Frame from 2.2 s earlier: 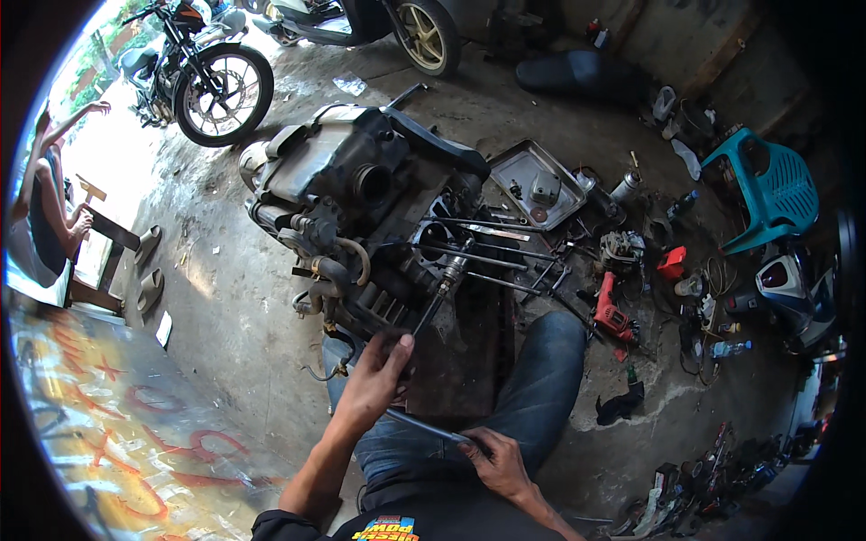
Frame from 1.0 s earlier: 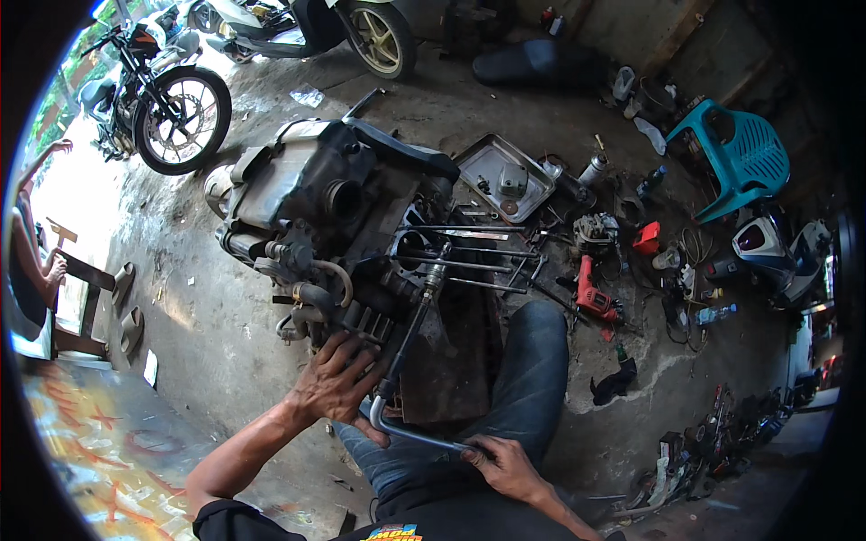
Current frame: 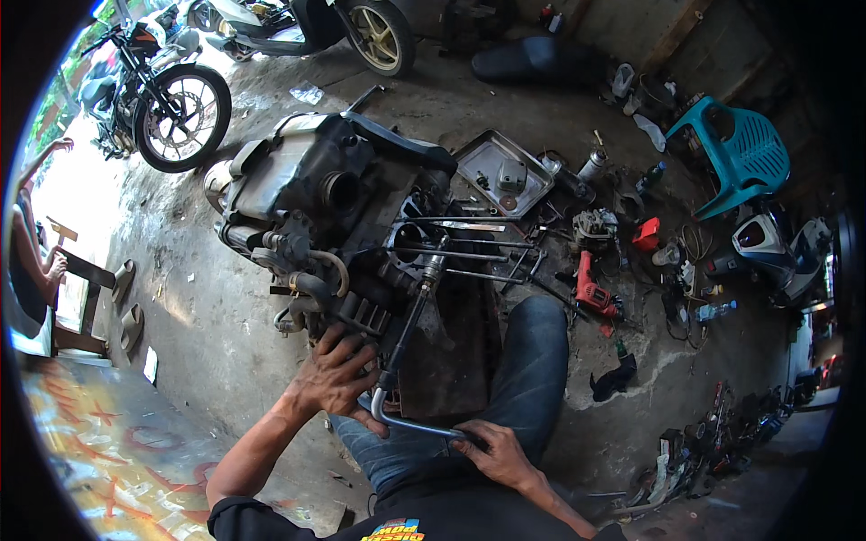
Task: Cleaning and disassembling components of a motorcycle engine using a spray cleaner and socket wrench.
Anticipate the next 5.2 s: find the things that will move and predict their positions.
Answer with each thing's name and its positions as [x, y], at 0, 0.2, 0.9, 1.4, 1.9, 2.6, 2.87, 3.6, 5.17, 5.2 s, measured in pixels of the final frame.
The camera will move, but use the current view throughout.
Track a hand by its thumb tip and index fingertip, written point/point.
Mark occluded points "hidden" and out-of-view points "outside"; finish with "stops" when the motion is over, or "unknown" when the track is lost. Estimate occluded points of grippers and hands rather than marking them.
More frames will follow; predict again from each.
L-shaped socket wrench with extension: [383, 387] [383, 388] [388, 415] [393, 441] [391, 448] [345, 452] [364, 464] [362, 421] [394, 396] [391, 397]
scooter engine assembly with rear wheel: [338, 230] [338, 230] [337, 235] [336, 234] [335, 233] [322, 238] [322, 239] [331, 237] [346, 233] [340, 234]
left hand: [382, 436]/[371, 371] [381, 438]/[371, 372] [397, 448]/[373, 377] [401, 451]/[379, 376] [397, 462]/[378, 387] [366, 399]/[359, 396] [354, 385]/[353, 379] [371, 400]/[366, 387] [400, 433]/[389, 375] [399, 433]/[388, 375]
right hand: [453, 445]/[456, 430] [454, 447]/[457, 431] [461, 452]/[465, 434] [465, 456]/[469, 441] [467, 460]/[472, 443] [464, 465]/[455, 459] [457, 463]/[447, 463] [458, 448]/[460, 443] [467, 452]/[473, 450] [467, 453]/[475, 451]

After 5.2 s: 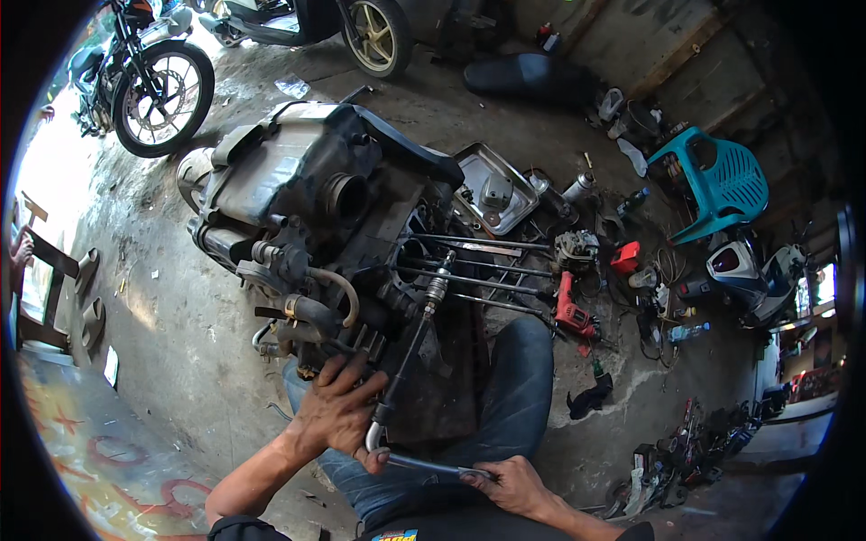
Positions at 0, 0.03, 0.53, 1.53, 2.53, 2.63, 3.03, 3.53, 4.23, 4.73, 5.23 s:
L-shaped socket wrench with extension: [379, 421] [376, 422] [380, 408] [386, 397] [386, 398] [384, 397] [382, 399] [381, 397] [378, 398] [372, 401] [364, 403]
left hand: [393, 463]/[377, 401] [392, 463]/[377, 401] [394, 459]/[374, 389] [357, 405]/[358, 373] [409, 397]/[373, 339] [413, 402]/[373, 337] [410, 404]/[376, 338] [395, 388]/[381, 345] [396, 387]/[382, 344] [394, 386]/[379, 343] [388, 381]/[377, 344]
right hand: [461, 479]/[464, 475] [462, 479]/[466, 475] [480, 475]/[487, 473] [489, 471]/[497, 463] [478, 476]/[489, 471] [482, 472]/[492, 470] [482, 476]/[498, 479] [486, 482]/[504, 479] [490, 490]/[523, 491] [490, 495]/[534, 497] [502, 505]/[526, 496]

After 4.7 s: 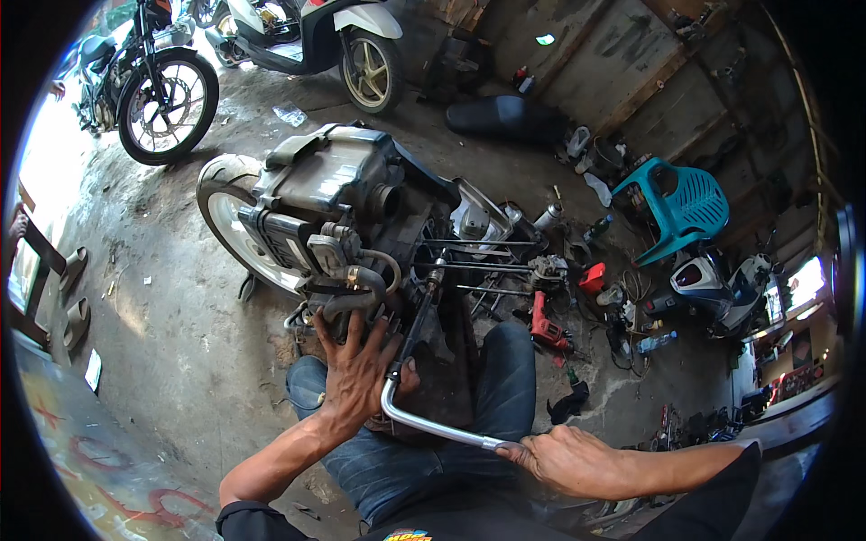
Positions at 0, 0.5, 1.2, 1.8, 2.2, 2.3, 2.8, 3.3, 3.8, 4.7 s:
L-shaped socket wrench with extension: [391, 381] [386, 381] [387, 385] [393, 381] [389, 381] [392, 378] [349, 387] [371, 385] [385, 386] [416, 391]
left hand: [408, 370]/[392, 335] [402, 366]/[390, 336] [399, 368]/[383, 339] [403, 370]/[386, 339] [406, 364]/[393, 333] [409, 363]/[396, 332] [417, 362]/[404, 324] [427, 371]/[407, 338] [412, 375]/[393, 340] [396, 381]/[380, 348]
right hand: [505, 454]/[540, 462] [517, 461]/[533, 459] [559, 465]/[545, 481] [553, 458]/[559, 468] [555, 441]/[572, 461] [556, 436]/[575, 459] [381, 379]/[470, 420] [539, 383]/[549, 457] [469, 455]/[462, 501] [409, 508]/[411, 501]

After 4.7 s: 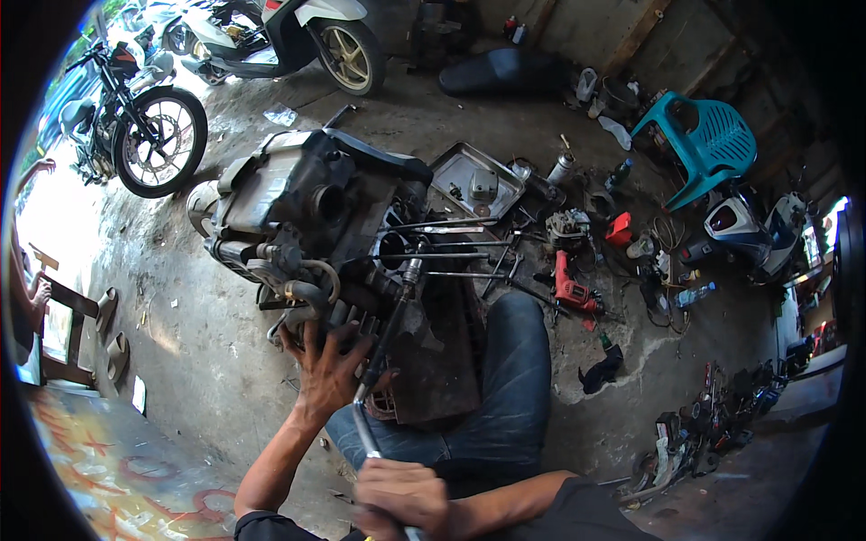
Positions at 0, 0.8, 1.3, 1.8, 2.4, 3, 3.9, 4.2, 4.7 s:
left hand: [387, 374]/[367, 342] [373, 368]/[360, 343] [380, 368]/[362, 350] [375, 363]/[363, 349] [375, 371]/[358, 358] [372, 426]/[354, 399] [371, 432]/[359, 359] [369, 431]/[361, 353] [376, 434]/[360, 358]
right hand: [345, 514]/[355, 506] [357, 535]/[375, 526] [516, 448]/[478, 465] [536, 450]/[480, 480] [540, 462]/[488, 476] [543, 451]/[493, 478] [489, 458]/[488, 449] stops

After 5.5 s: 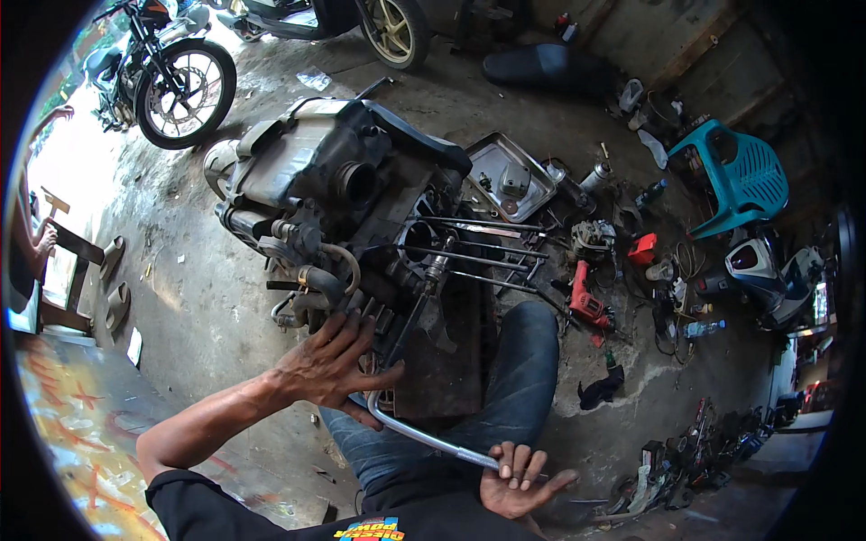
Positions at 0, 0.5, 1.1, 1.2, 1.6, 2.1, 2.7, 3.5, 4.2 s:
L-shaped socket wrench with extension: [375, 394] [375, 395] [381, 379] [376, 377] [376, 375] [363, 372] [365, 370] [363, 368] [358, 368]
left hand: [377, 428]/[401, 367] [389, 429]/[397, 367] [380, 399]/[389, 373] [378, 400]/[386, 375] [378, 398]/[389, 372] [372, 401]/[385, 368] [376, 397]/[389, 367] [382, 400]/[393, 371] [394, 403]/[401, 369]
right hand: [578, 472]/[525, 486] [551, 457]/[518, 485] [540, 456]/[503, 493] [539, 463]/[496, 498] [530, 515]/[501, 516] [505, 529]/[493, 523] [504, 514]/[491, 518] [515, 520]/[499, 518] [471, 529]/[493, 528]

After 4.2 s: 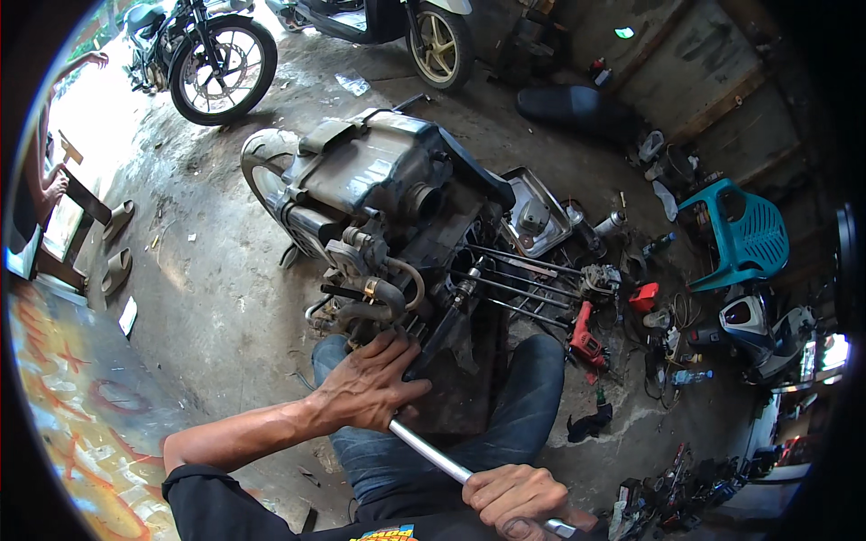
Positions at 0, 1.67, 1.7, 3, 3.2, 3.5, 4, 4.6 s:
L-shaped socket wrench with extension: [407, 381] [402, 374] [412, 375] [390, 397] [396, 382] [395, 375] [388, 368] [379, 355]
scooter engine assembly with rear wheel: [398, 241] [401, 233] [409, 235] [380, 239] [397, 234] [391, 235] [385, 236] [381, 230]
left hand: [412, 416]/[422, 384] [397, 401]/[419, 375] [400, 403]/[423, 377] [399, 385]/[400, 344] [399, 375]/[376, 335] [390, 368]/[353, 338] [376, 398]/[345, 362] [340, 373]/[308, 350]
right hand: [509, 529]/[519, 531] [265, 419]/[308, 437] [260, 397]/[303, 417] [207, 321]/[233, 311] [200, 299]/[231, 300] [203, 279]/[231, 288] [229, 285]/[240, 295] [266, 306]/[269, 309]

